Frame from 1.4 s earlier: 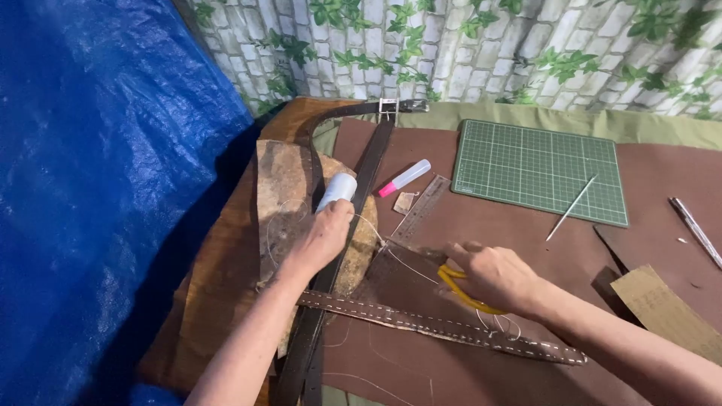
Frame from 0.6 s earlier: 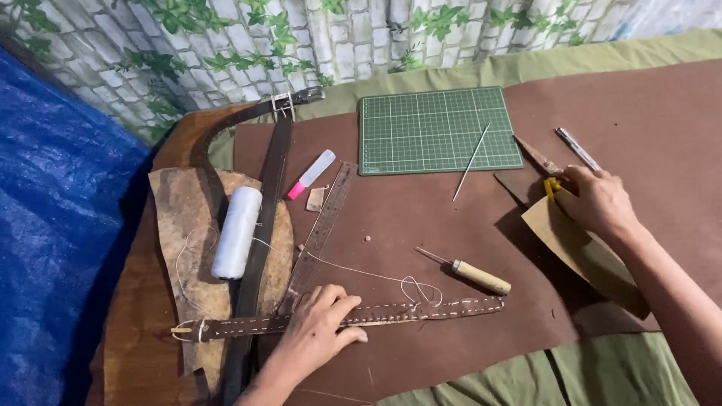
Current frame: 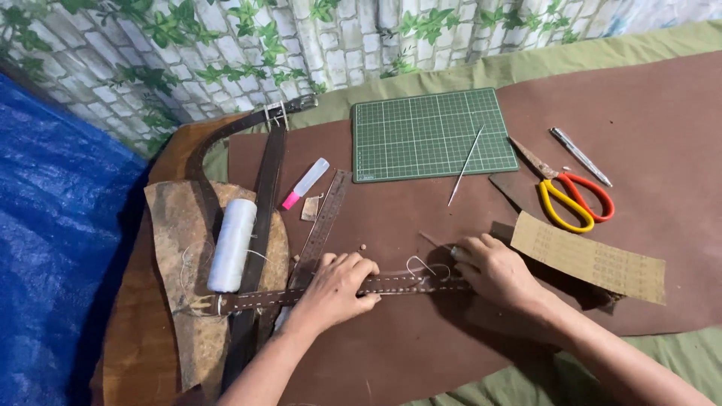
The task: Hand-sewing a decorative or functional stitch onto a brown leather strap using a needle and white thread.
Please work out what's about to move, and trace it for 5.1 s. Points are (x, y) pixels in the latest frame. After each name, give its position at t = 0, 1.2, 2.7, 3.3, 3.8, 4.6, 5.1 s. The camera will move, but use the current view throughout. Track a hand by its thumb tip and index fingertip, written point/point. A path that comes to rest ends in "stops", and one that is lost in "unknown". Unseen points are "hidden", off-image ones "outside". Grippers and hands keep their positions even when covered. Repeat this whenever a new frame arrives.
wooden-handled awl: (460, 255) (443, 231) (480, 195) (429, 200) (422, 201) (417, 188) (518, 155)
length of white thread: (415, 268) (401, 259) (395, 249) (393, 247) (389, 243) (400, 236) (456, 223)
left hand: (372, 296)/(374, 277) (354, 267)/(356, 260) (369, 210)/(384, 202) (379, 207)/(377, 208) (352, 204)/(359, 201) (388, 193)/(388, 190) (430, 263)/(425, 266)
right hand: (460, 269)/(458, 243) (435, 247)/(446, 245) (456, 208)/(462, 202) (409, 219)/(413, 210) (406, 220)/(411, 214) (393, 209)/(401, 203) (483, 164)/(497, 154)

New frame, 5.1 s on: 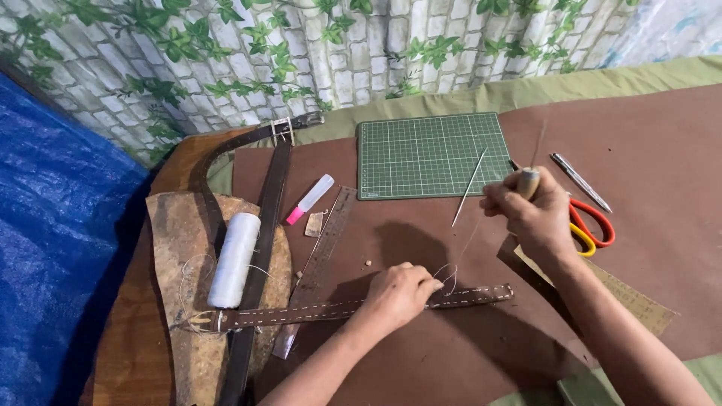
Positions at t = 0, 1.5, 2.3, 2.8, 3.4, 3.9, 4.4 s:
wooden-handled awl: (528, 183) (510, 300) (489, 343) (491, 343) (488, 294) (493, 310) (503, 302)
length of white thread: (465, 246) (487, 242) stops
left hand: (436, 285)/(430, 287) (434, 293)/(429, 288) (429, 296)/(432, 293) (431, 298)/(433, 293) (434, 334)/(434, 329) (436, 315)/(424, 314) (433, 333)/(430, 325)
right hand: (491, 189)/(506, 180) (500, 311)/(502, 288) (483, 356)/(482, 333) (481, 352)/(484, 332) (484, 310)/(486, 292) (487, 324)/(493, 313) (487, 321)/(500, 317)

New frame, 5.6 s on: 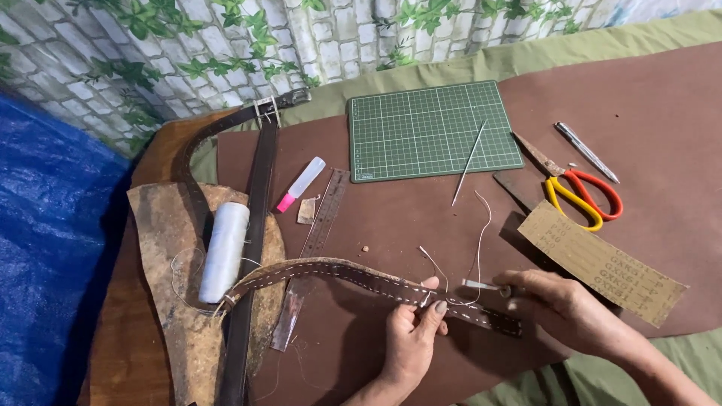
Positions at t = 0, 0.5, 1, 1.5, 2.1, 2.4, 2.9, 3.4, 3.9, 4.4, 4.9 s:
wooden-handled awl: (505, 291) (491, 282) (490, 290) (489, 293) (482, 295) (481, 295) (477, 296) (477, 296) (483, 293) (487, 297) (490, 292)
brown leather strap with white stitching: (361, 277) (366, 280) (367, 282) (373, 284) (380, 284) (381, 285) (381, 283) (385, 283) (388, 284) stops
left hand: (443, 304)/(438, 280) (446, 310)/(442, 284) (448, 311)/(443, 284) (441, 308)/(454, 297) (442, 310)/(459, 305) (442, 311)/(458, 303) (443, 309)/(456, 300) (445, 311)/(460, 303) (449, 318)/(456, 304) stops
right hand: (512, 305)/(497, 281) (499, 288)/(480, 273) (492, 299)/(477, 282) (490, 303)/(475, 285) (487, 303)/(475, 284) (489, 304)/(472, 286) (485, 297)/(476, 285) (488, 298)/(477, 283) (486, 303)/(479, 282) (491, 305)/(479, 288) (490, 299)/(483, 282)

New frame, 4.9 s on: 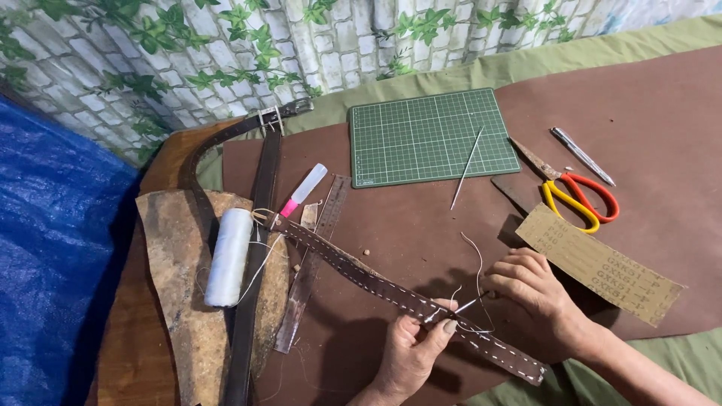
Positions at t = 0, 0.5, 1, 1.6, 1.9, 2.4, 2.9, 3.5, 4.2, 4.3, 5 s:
wooden-handled awl: (489, 293) (488, 301) (482, 314) (522, 272) (528, 282) (488, 299) (516, 265) (469, 297) (472, 305) (474, 313) (474, 316)
left hand: (451, 323)/(456, 308) (452, 322)/(450, 295) (454, 322)/(452, 293) (453, 322)/(454, 298) (452, 322)/(452, 297) (452, 321)/(451, 290) (450, 319)/(451, 297) (445, 316)/(445, 296) (438, 313)/(438, 287) (437, 312)/(438, 288) (443, 319)/(444, 296)
right hand: (489, 300)/(481, 284) (485, 307)/(487, 295) (475, 315)/(459, 312) (484, 305)/(462, 299) (482, 312)/(465, 302) (476, 309)/(458, 290) (484, 305)/(468, 295) (486, 299)/(467, 294) (471, 316)/(469, 305) (470, 316)/(469, 317) (476, 322)/(481, 332)

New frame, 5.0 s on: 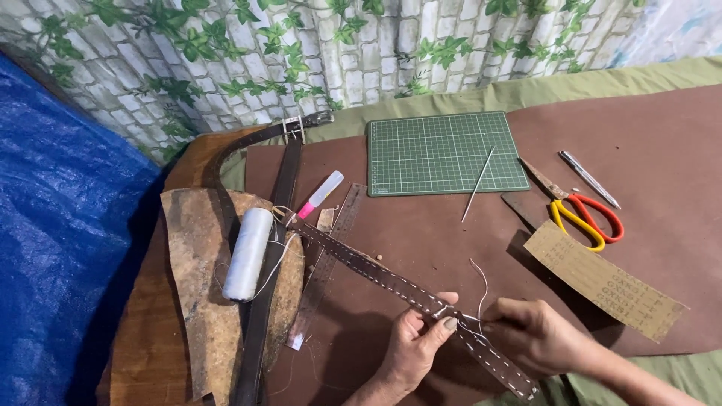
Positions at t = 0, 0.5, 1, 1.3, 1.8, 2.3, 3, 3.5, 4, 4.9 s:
wooden-handled awl: (483, 321) (480, 308) (487, 308) (499, 322) (492, 303) (494, 321) (485, 314) (472, 306) (471, 298) (487, 293)
left hand: (454, 321)/(455, 299) (452, 316)/(451, 295) (443, 308)/(445, 289) (444, 309)/(446, 291) (444, 310)/(445, 290) (446, 312)/(446, 287) stops
right hand: (485, 327)/(489, 337) (488, 316)/(504, 328) (492, 324)/(487, 300) (495, 323)/(494, 336) (492, 312)/(494, 300) (488, 333)/(490, 324) (481, 329)/(472, 290) (480, 313)/(473, 299) (486, 297)/(468, 287) (491, 302)/(496, 292)

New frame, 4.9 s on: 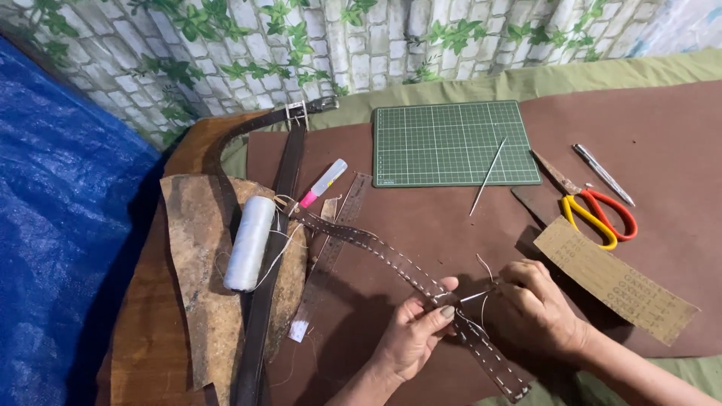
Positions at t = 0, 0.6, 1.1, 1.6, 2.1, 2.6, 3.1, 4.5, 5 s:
wooden-handled awl: (494, 290) (500, 322) (537, 262) (509, 249) (513, 246) (498, 235) (496, 241) (491, 255) (490, 253)
brown leather strap with white stitching: (412, 273) (409, 274) (394, 266) (401, 222) (391, 229) (389, 244) (389, 248) (376, 258) (376, 258)
left hand: (451, 311)/(454, 282) (452, 311)/(454, 282) (443, 291)/(437, 267) (448, 239)/(445, 232) (416, 220)/(427, 209) (430, 239)/(444, 221) (459, 229)/(452, 209) (451, 228)/(446, 223) (450, 229)/(446, 223)
right hand: (497, 298)/(503, 289) (496, 330)/(490, 330) (523, 274)/(534, 255) (489, 261)/(490, 235) (501, 239)/(504, 226) (478, 207)/(490, 218) (476, 219)/(483, 210) (482, 262)/(477, 240) (481, 259)/(473, 239)

